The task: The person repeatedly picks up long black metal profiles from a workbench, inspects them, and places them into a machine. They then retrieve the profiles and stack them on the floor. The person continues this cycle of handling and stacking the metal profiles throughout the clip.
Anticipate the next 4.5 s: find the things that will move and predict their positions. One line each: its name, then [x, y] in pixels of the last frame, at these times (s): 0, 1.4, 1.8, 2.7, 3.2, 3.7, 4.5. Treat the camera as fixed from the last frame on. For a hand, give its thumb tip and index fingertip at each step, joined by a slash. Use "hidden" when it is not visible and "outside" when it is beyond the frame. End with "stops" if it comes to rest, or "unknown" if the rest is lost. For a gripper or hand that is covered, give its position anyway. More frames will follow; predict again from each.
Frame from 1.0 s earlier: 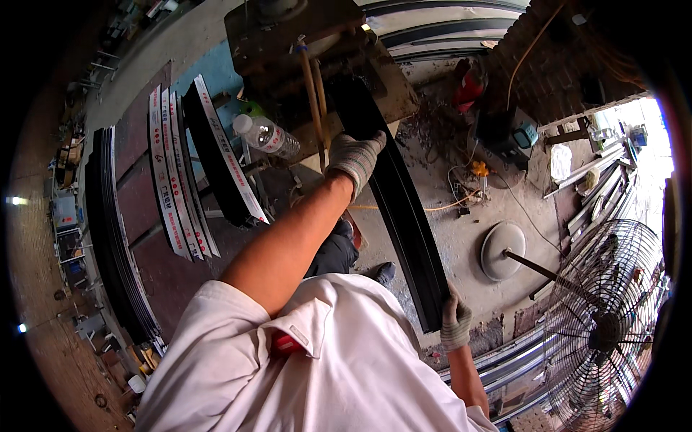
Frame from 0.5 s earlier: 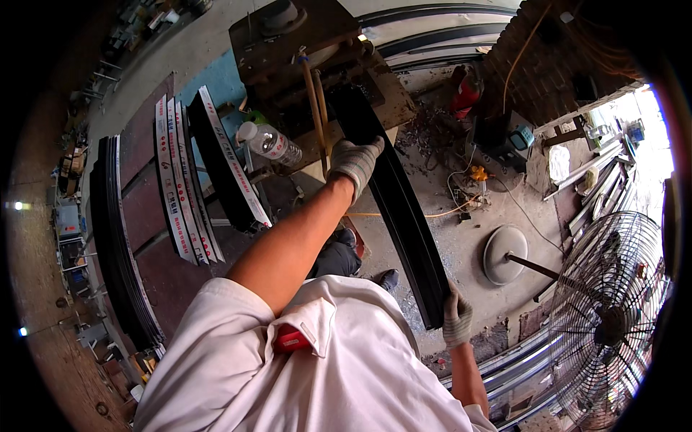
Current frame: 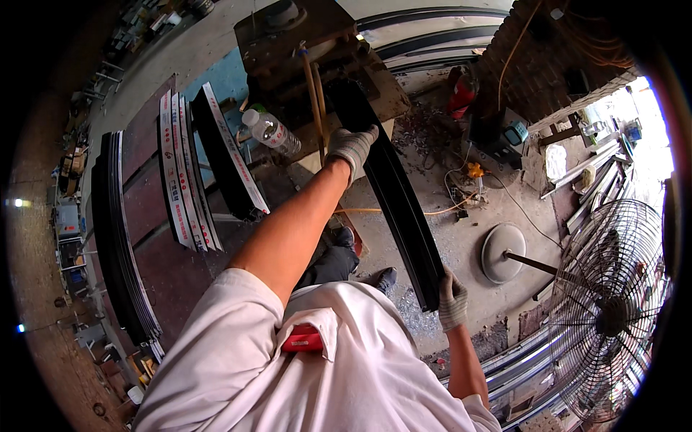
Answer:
long black metal profile: [394, 192] [424, 264] [426, 273] [416, 267] [410, 255] [441, 264] [455, 259]
left hand: [376, 127]/[360, 141] [443, 294]/[432, 294] [425, 320]/[441, 314] [427, 311]/[429, 301] [401, 227]/[391, 225] [406, 277]/[402, 251] [443, 244]/[445, 234]
right hand: [446, 273]/[439, 264] [456, 326]/[450, 319] [453, 332]/[449, 320] [453, 330]/[449, 321] [451, 329]/[449, 328] [458, 296]/[473, 302] [420, 304]/[429, 279]

